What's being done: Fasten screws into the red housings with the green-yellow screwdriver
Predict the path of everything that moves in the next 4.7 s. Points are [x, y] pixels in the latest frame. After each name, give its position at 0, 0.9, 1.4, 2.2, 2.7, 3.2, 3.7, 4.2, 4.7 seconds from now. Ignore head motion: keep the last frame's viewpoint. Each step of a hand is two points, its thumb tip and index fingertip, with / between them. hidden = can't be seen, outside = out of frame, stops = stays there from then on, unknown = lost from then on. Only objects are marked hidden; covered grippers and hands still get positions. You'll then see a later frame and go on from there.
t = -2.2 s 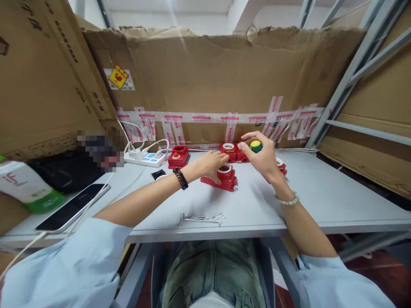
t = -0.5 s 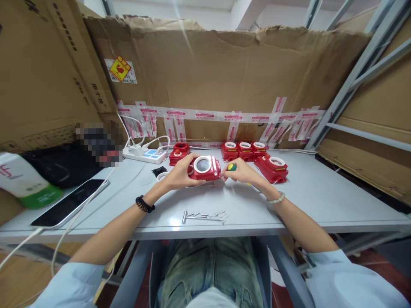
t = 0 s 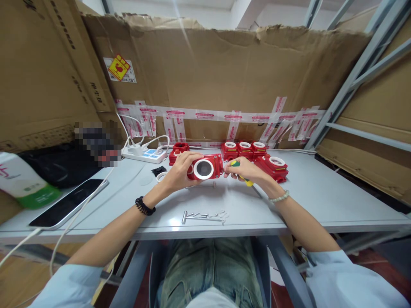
green-yellow screwdriver: [239, 169] [226, 172] [225, 183] [259, 189] [236, 154] [232, 150] [229, 148] [223, 149] [225, 151]
red housing with white ring: [205, 169] [194, 166] [192, 163] [205, 175] [207, 182] stops
metal pin with white cord: [225, 175] [204, 185] [210, 187] [249, 215] stops
left hand: [204, 176]/[203, 157] [199, 173]/[193, 154] [197, 171]/[190, 152] [208, 186]/[205, 166] [219, 188]/[221, 168] [219, 188]/[221, 170] stops
right hand: [226, 171]/[226, 175] [220, 175]/[217, 175] [222, 186]/[219, 187] [247, 192]/[244, 190] [232, 122]/[235, 141] [225, 135]/[228, 141] [221, 137]/[225, 141] [213, 139]/[219, 138] [217, 144]/[221, 144]

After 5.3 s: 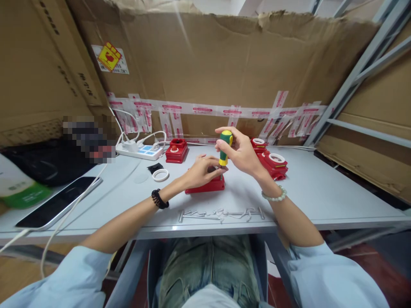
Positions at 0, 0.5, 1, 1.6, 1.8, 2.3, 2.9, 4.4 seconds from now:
green-yellow screwdriver: [225, 148] [228, 146] [223, 145] [225, 144] [225, 144] [231, 146] [259, 137] [239, 148]
left hand: [225, 171]/[226, 172] [226, 170]/[224, 172] [228, 169]/[222, 166] [228, 170]/[222, 172] [229, 172]/[226, 167] [224, 182]/[220, 178] [223, 188]/[221, 184] [220, 218]/[215, 214]
right hand: [217, 141]/[216, 134] [217, 143]/[220, 133] [215, 144]/[218, 135] [215, 142]/[219, 135] [215, 144]/[220, 137] [218, 143]/[223, 136] [252, 118]/[253, 124] [226, 139]/[232, 145]

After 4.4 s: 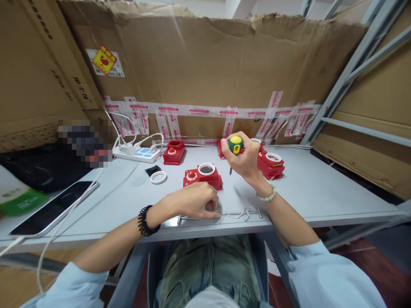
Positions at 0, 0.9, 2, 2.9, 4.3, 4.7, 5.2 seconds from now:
green-yellow screwdriver: [235, 148] [235, 148] [239, 149] [231, 148] [223, 143] [224, 142] [218, 143]
red housing with white ring: [203, 178] [203, 178] [203, 180] [202, 185] stops
left hand: [218, 218]/[214, 214] [212, 209]/[213, 210] [209, 184]/[211, 162] [208, 196]/[211, 174] [224, 164]/[224, 163] [227, 164]/[219, 164] [226, 165]/[216, 166]
right hand: [222, 140]/[228, 145] [221, 141]/[227, 146] [234, 135]/[236, 141] [227, 135]/[230, 139] [216, 134]/[216, 132] [214, 139]/[219, 132] [209, 143]/[215, 133]

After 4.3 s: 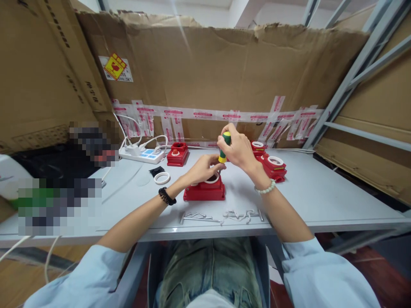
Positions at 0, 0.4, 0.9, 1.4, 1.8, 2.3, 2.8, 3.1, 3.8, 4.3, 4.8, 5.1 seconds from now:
green-yellow screwdriver: [225, 145] [227, 145] [221, 146] [221, 145] [220, 143] [222, 144] [225, 142] [224, 143] [228, 143] [235, 138] [249, 133] [242, 136]
left hand: [227, 166]/[227, 166] [229, 167]/[221, 166] [228, 168]/[219, 168] [226, 167]/[220, 167] [226, 166]/[220, 166] [227, 166]/[222, 166] [227, 165]/[224, 165] [229, 166]/[221, 165] [227, 168]/[225, 167] [225, 171]/[224, 170] [217, 175]/[218, 172] [214, 185]/[216, 189]
right hand: [219, 137]/[219, 135] [217, 142]/[222, 135] [212, 146]/[218, 136] [214, 145]/[218, 140] [215, 146]/[221, 142] [217, 147]/[221, 147] [220, 146]/[225, 146] [218, 147]/[225, 147] [220, 143]/[227, 145] [227, 137]/[234, 138] [244, 126]/[247, 124] [234, 132]/[240, 132]

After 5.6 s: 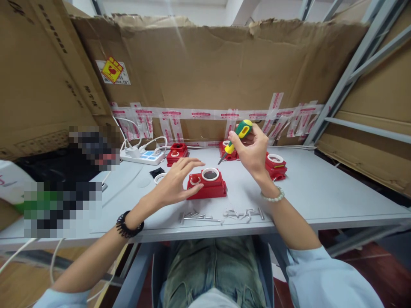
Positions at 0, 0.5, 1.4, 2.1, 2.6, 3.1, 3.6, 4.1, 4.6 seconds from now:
green-yellow screwdriver: [238, 136] [220, 149] [212, 157] [212, 157] [206, 157] [208, 156] stops
red housing with white ring: [207, 184] [217, 182] [217, 184] stops
left hand: [202, 183]/[205, 167] [214, 193]/[214, 166] [212, 193]/[211, 179] [212, 194]/[210, 179] [212, 194]/[213, 180] [209, 181]/[208, 184] [210, 180]/[207, 181] [211, 181]/[208, 182] [212, 180]/[204, 178]
right hand: [231, 132]/[236, 131] [213, 148]/[216, 134] [202, 158]/[206, 144] [202, 156]/[206, 143] [195, 159]/[191, 144] [199, 157]/[195, 140] [197, 156]/[197, 142] stops

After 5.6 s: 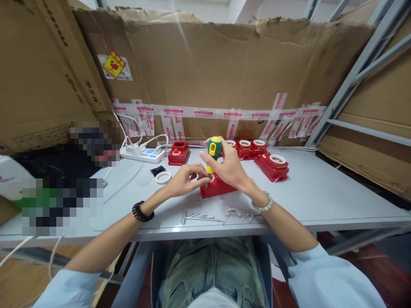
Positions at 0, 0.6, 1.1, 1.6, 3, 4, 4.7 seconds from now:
green-yellow screwdriver: [213, 154] [218, 153] [233, 146] [230, 148] [231, 149] [220, 155] [219, 154]
left hand: [213, 181]/[209, 182] [209, 186]/[205, 187] [206, 198]/[202, 197] [199, 203]/[203, 207] [204, 215]/[210, 215] [220, 199]/[216, 179] [225, 198]/[218, 178]
right hand: [199, 155]/[205, 148] [202, 153]/[210, 149] [222, 136]/[226, 139] [217, 141]/[224, 143] [215, 145]/[224, 145] [208, 151]/[216, 151] [206, 151]/[216, 153]

